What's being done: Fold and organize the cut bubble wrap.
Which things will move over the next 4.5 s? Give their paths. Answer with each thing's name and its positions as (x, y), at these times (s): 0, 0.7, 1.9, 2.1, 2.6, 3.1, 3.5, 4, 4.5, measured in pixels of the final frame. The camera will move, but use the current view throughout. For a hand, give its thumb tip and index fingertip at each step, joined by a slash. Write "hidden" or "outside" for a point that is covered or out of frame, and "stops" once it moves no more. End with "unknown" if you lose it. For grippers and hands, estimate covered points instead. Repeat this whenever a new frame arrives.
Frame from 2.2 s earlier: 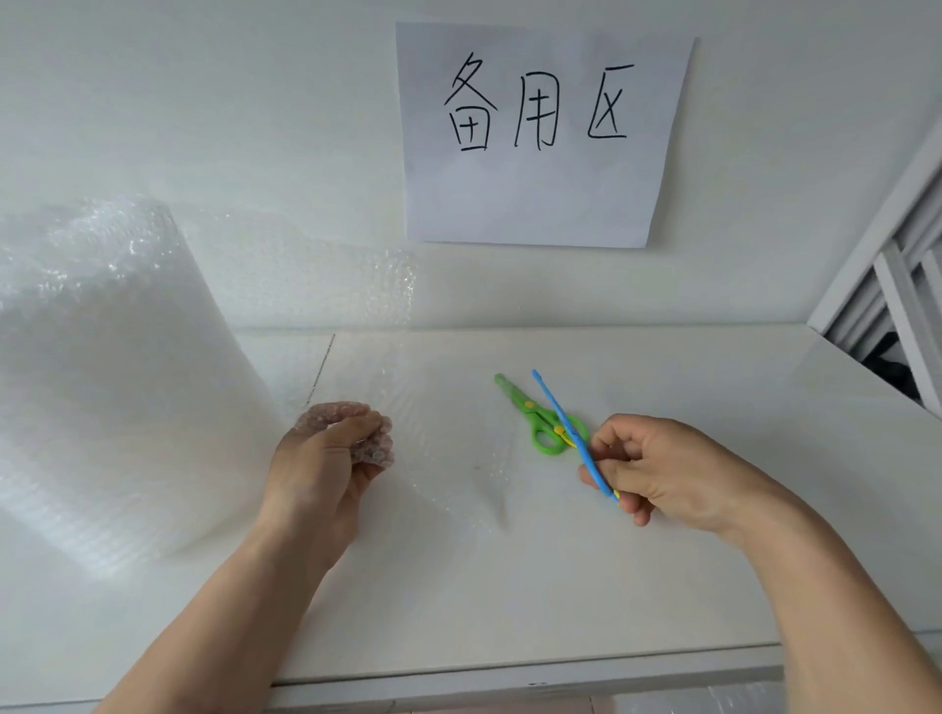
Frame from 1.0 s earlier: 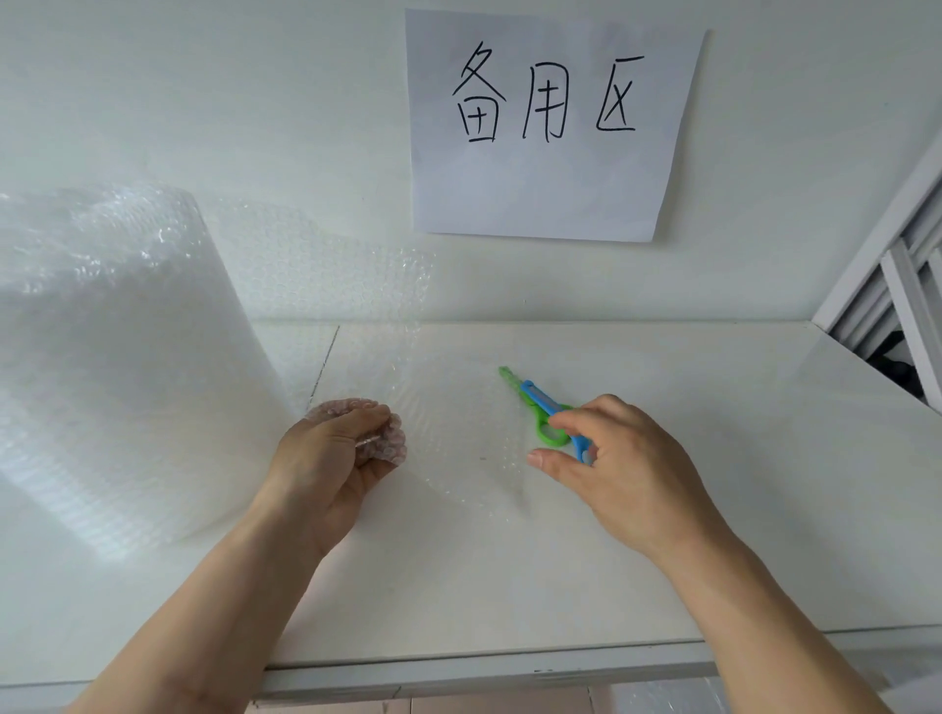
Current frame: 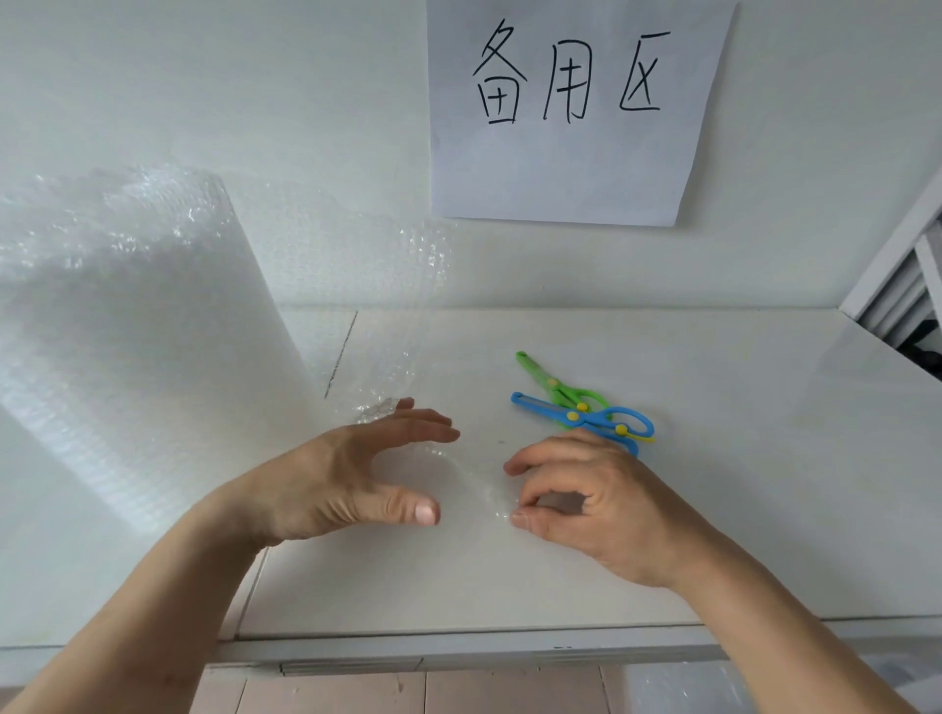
small piece of bubble wrap: (483, 464) (507, 472) (490, 470) (491, 476) (493, 491) (469, 502) (470, 509) (476, 513) (509, 503)
left hand: (441, 516)/(465, 434) (436, 481)/(427, 497) (443, 448)/(409, 377) (439, 479)/(431, 423) (453, 490)/(438, 436) (453, 477)/(440, 443) (449, 483)/(411, 432) (454, 484)/(411, 450) (452, 488)/(420, 443)
right hand: (514, 513)/(519, 513) (605, 458)/(545, 485) (531, 451)/(563, 454) (534, 461)/(563, 449) (548, 494)/(522, 475) (485, 495)/(493, 439) (491, 514)/(512, 452) (506, 497)/(573, 488) (558, 497)/(568, 499)

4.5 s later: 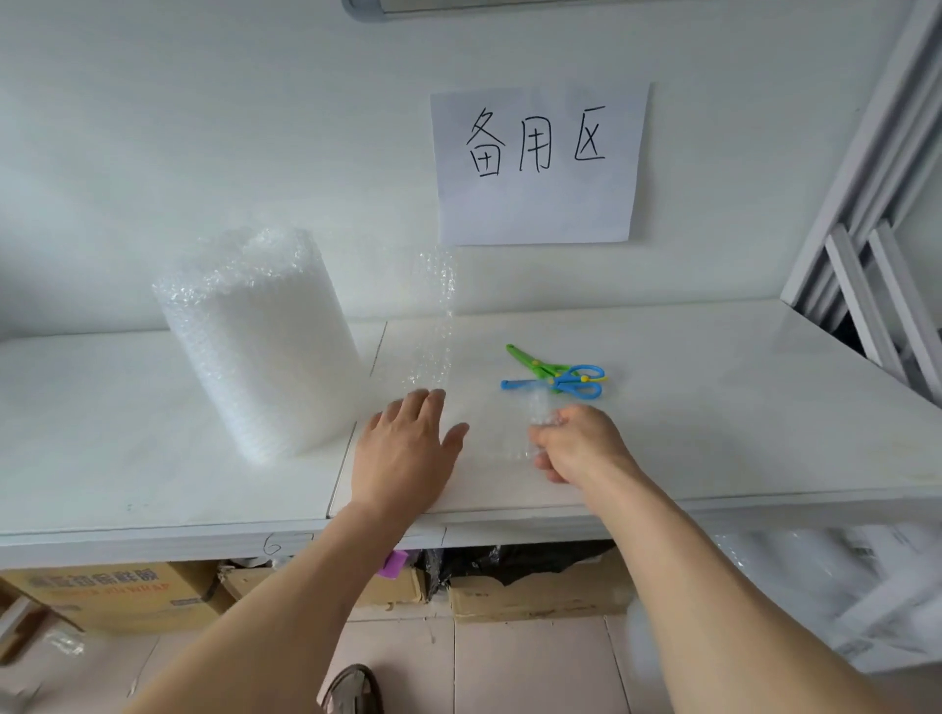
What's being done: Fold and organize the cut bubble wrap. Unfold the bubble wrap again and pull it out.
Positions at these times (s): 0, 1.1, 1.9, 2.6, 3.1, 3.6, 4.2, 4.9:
roll of bubble wrap: (265, 343) (265, 343) (265, 343) (265, 343) (179, 340) (184, 346) (149, 350) (165, 370)
small piece of bubble wrap: (500, 434) (631, 320) (622, 330) stops
left hand: (461, 424)/(438, 399) (578, 325)/(566, 327) (459, 355)/(450, 364) (390, 382)/(383, 396) (348, 364)/(344, 391) (317, 322)/(336, 363) (326, 333)/(339, 356) (367, 371)/(364, 374)
right hand: (534, 429)/(540, 429) (649, 331)/(657, 338) (496, 325)/(505, 320) (405, 319)/(450, 320) (406, 319)/(419, 343) (409, 284)/(421, 306) (446, 318)/(453, 327) (429, 301)/(501, 255)

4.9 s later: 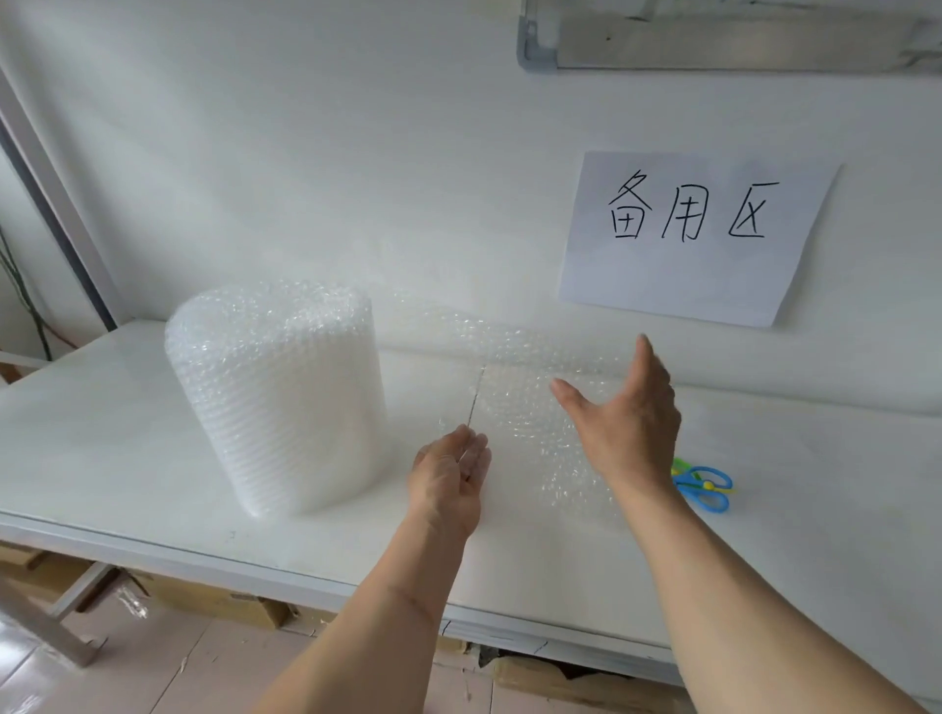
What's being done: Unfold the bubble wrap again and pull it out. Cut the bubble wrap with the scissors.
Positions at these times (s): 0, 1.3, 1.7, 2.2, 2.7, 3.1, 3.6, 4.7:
blue scissors: (692, 484) (692, 484) (676, 485) (666, 482) (636, 484) (611, 511) (559, 485) (560, 476)
left hand: (473, 432)/(467, 432) (488, 431)/(482, 436) (491, 431)/(486, 439) (493, 433)/(490, 439) (506, 417)/(504, 421) (521, 405)/(515, 406) (524, 422)/(521, 426) (534, 425)/(524, 441)
right hand: (558, 379)/(643, 340) (584, 416)/(625, 390) (682, 484)/(686, 476) (682, 511)/(681, 497) (619, 498)/(623, 495) (601, 526)/(604, 528) (547, 484)/(543, 504) (544, 484)/(545, 493)

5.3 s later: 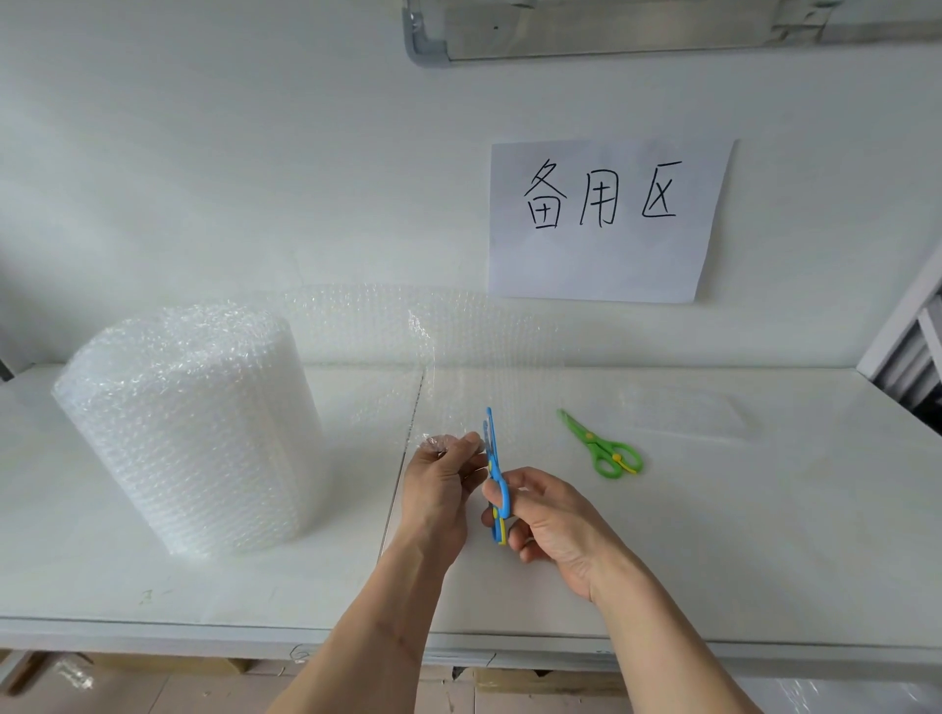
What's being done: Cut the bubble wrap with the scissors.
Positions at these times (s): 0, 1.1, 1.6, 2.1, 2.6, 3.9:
left hand: (477, 440)/(460, 458) (476, 441)/(470, 451) (475, 446)/(468, 449) (479, 436)/(476, 448) (479, 436)/(477, 446) (482, 439)/(477, 455)
right hand: (480, 483)/(488, 491) (477, 477)/(481, 488) (479, 477)/(487, 488) (474, 473)/(478, 487) (471, 474)/(477, 485) (470, 461)/(471, 477)

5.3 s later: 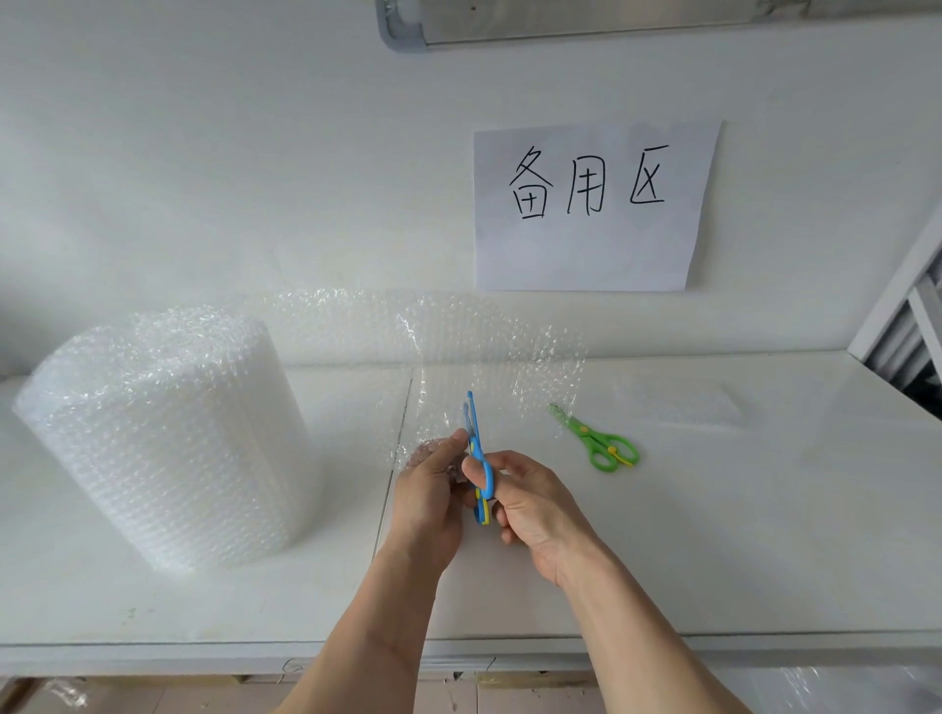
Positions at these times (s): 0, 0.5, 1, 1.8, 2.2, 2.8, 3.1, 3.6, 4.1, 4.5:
blue scissors: (478, 456) (479, 452) (475, 451) (472, 446) (469, 444) (467, 444) (469, 440) (471, 438) stops
right hand: (463, 461)/(466, 470) (463, 452)/(461, 462) (457, 451)/(459, 463) (455, 449)/(460, 466) (454, 448)/(454, 464) (453, 449)/(450, 461) (456, 446)/(459, 464) (454, 442)/(458, 462) stops

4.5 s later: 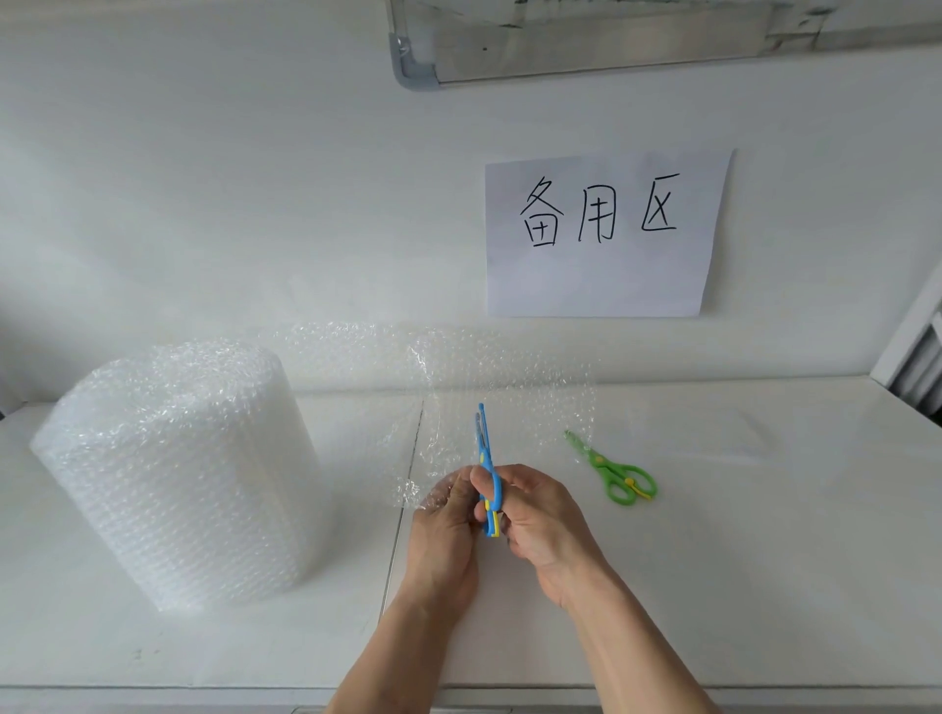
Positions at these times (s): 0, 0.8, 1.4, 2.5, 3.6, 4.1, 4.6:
blue scissors: (487, 467) (493, 449) (496, 436) (504, 412) (507, 386) (508, 372) (509, 363)
right hand: (471, 470)/(470, 489) (474, 455)/(477, 470) (477, 438)/(482, 451) (485, 415)/(487, 426) (489, 388)/(493, 400) (491, 373)/(493, 386) (491, 362)/(493, 375)

